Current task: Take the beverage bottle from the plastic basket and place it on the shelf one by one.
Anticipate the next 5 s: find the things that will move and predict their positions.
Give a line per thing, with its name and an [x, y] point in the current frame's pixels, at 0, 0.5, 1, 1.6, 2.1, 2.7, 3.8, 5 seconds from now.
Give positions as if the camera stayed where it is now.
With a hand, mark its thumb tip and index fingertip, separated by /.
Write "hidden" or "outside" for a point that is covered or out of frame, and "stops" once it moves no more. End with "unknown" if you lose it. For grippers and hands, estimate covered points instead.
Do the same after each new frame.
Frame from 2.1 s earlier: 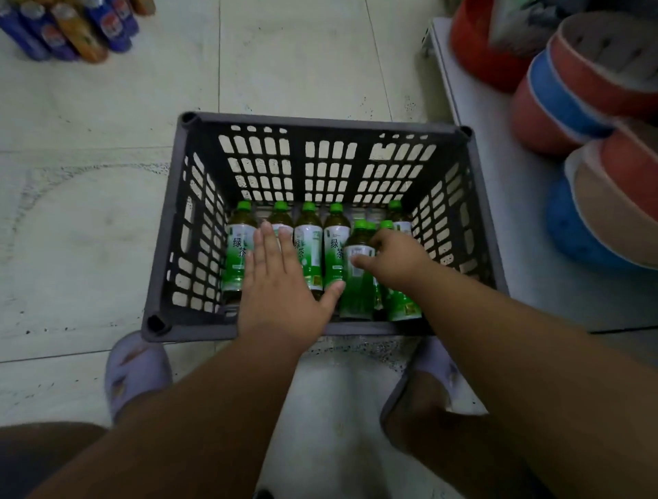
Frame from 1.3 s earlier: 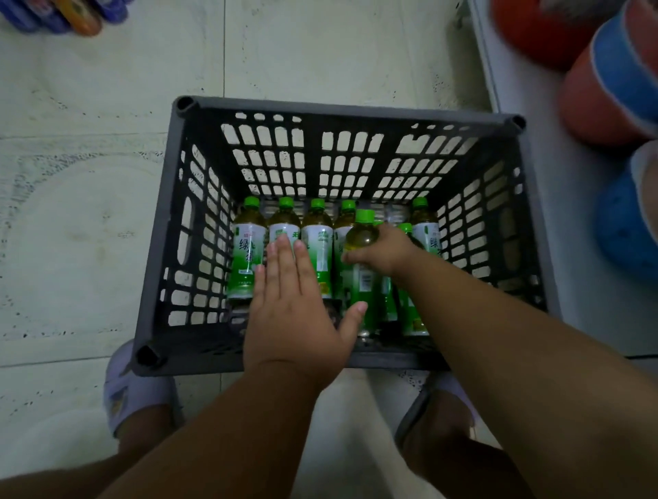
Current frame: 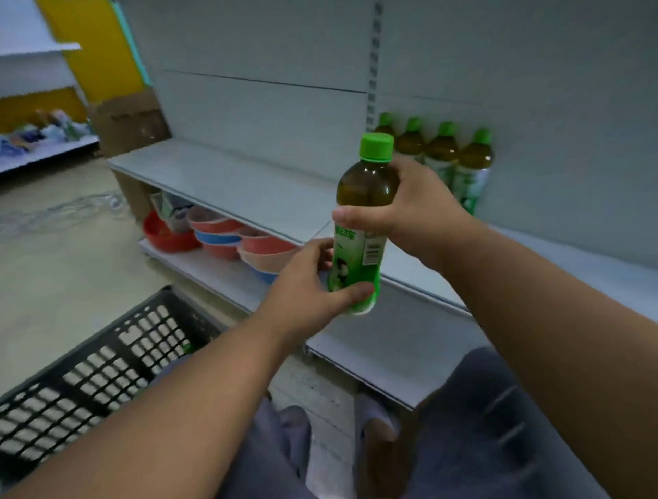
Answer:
green tea bottle: [362, 226] [516, 213] [513, 221] [498, 197] [510, 186] stops
green tea bottle: [194, 389] [194, 389] [194, 389] [194, 389] [194, 389] [194, 389] [194, 389] [148, 366]
left hand: [371, 289]/[345, 244] [505, 276]/[478, 244] [499, 274]/[460, 235] [495, 278]/[460, 232] [494, 276]/[462, 231] [405, 277]/[388, 235] [139, 405]/[101, 406] [152, 399]/[109, 401]
right hand: [332, 216]/[351, 184] [488, 204]/[519, 184] [485, 229]/[520, 221] [476, 199]/[507, 192] [487, 193]/[521, 182] [406, 250]/[420, 211] [117, 388]/[122, 358] [134, 376]/[143, 346]

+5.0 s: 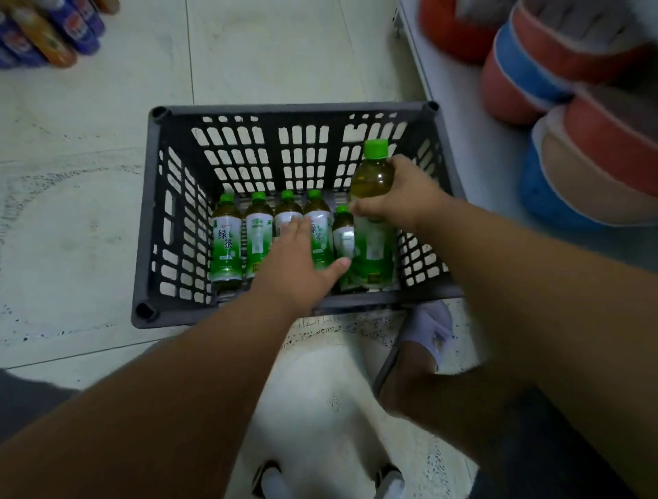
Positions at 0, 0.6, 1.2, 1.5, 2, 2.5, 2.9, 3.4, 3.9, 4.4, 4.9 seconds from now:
green tea bottle: [372, 216] hidden hidden outside outside outside stops
green tea bottle: [427, 254] [427, 254] [427, 254] [427, 254] [427, 254] [427, 254] [427, 254] [427, 254] [427, 254] [427, 254] [361, 166]

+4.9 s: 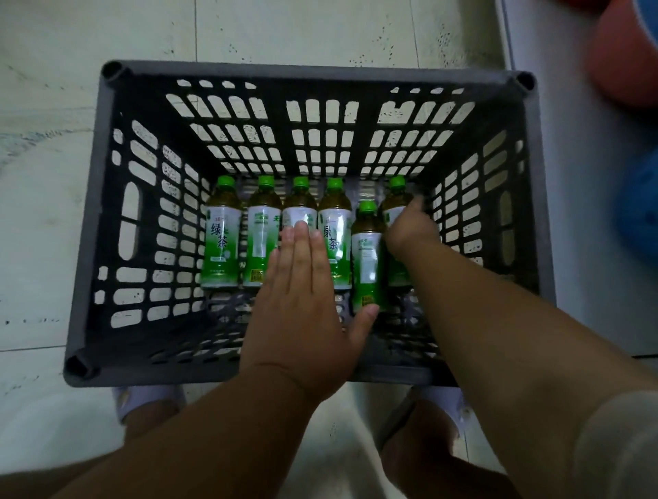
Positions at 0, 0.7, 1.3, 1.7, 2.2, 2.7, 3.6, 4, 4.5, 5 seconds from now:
green tea bottle: [397, 231] [417, 243] hidden hidden hidden hidden hidden hidden hidden hidden
left hand: [373, 298]/[311, 224] [375, 316]/[315, 230] unknown
right hand: [385, 234]/[416, 203] [379, 247]/[407, 194] unknown

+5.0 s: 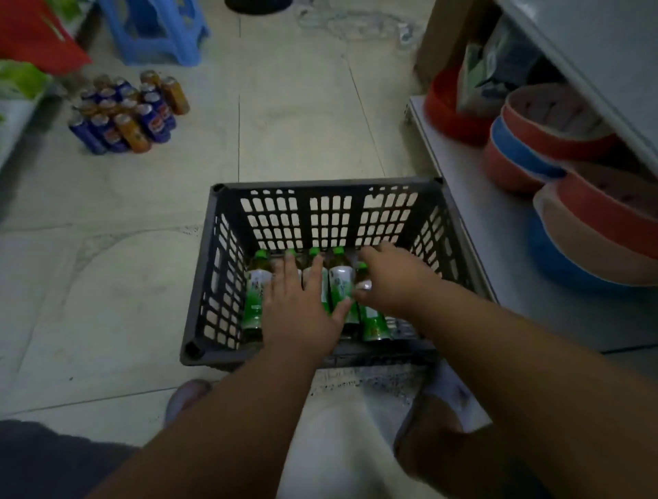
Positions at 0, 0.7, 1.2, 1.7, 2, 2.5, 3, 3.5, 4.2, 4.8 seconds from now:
green tea bottle: [369, 306] [368, 299] [369, 300] [384, 267] [461, 262] hidden hidden hidden outside hidden
left hand: [350, 292]/[314, 249] [360, 299]/[308, 263] [359, 297]/[308, 264] [365, 304]/[314, 259] [414, 321]/[356, 250] outside unknown
right hand: [348, 292]/[358, 257] [350, 287]/[373, 277] [354, 298]/[366, 278] [364, 262]/[372, 250] [419, 231]/[428, 196] unknown

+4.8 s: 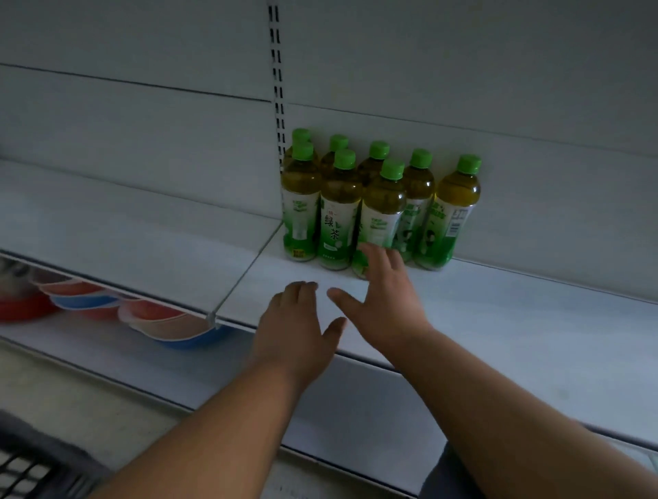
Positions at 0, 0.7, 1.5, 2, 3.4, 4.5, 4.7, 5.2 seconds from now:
green tea bottle: outside outside outside outside outside [413, 270] [423, 261] [418, 244]
left hand: [343, 315]/[312, 276] outside outside outside outside [415, 359]/[373, 287] [415, 333]/[362, 276] [420, 338]/[362, 278]
right hand: [328, 291]/[362, 243] outside outside outside unknown

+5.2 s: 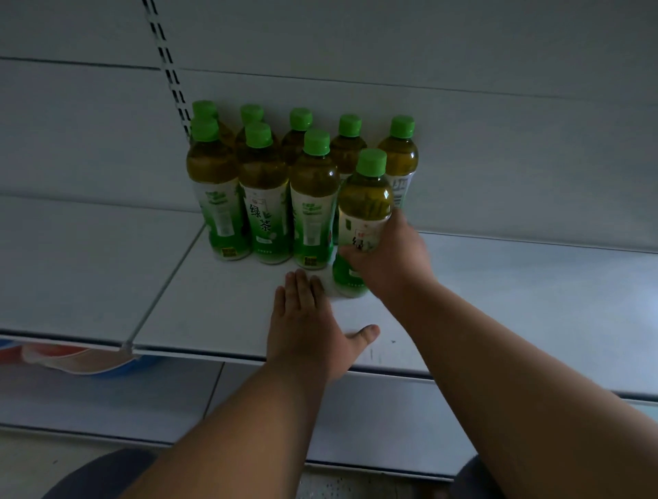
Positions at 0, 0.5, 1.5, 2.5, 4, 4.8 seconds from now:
green tea bottle: [362, 223] [361, 202] hidden hidden hidden [349, 228]
green tea bottle: hidden hidden hidden outside outside [213, 274]

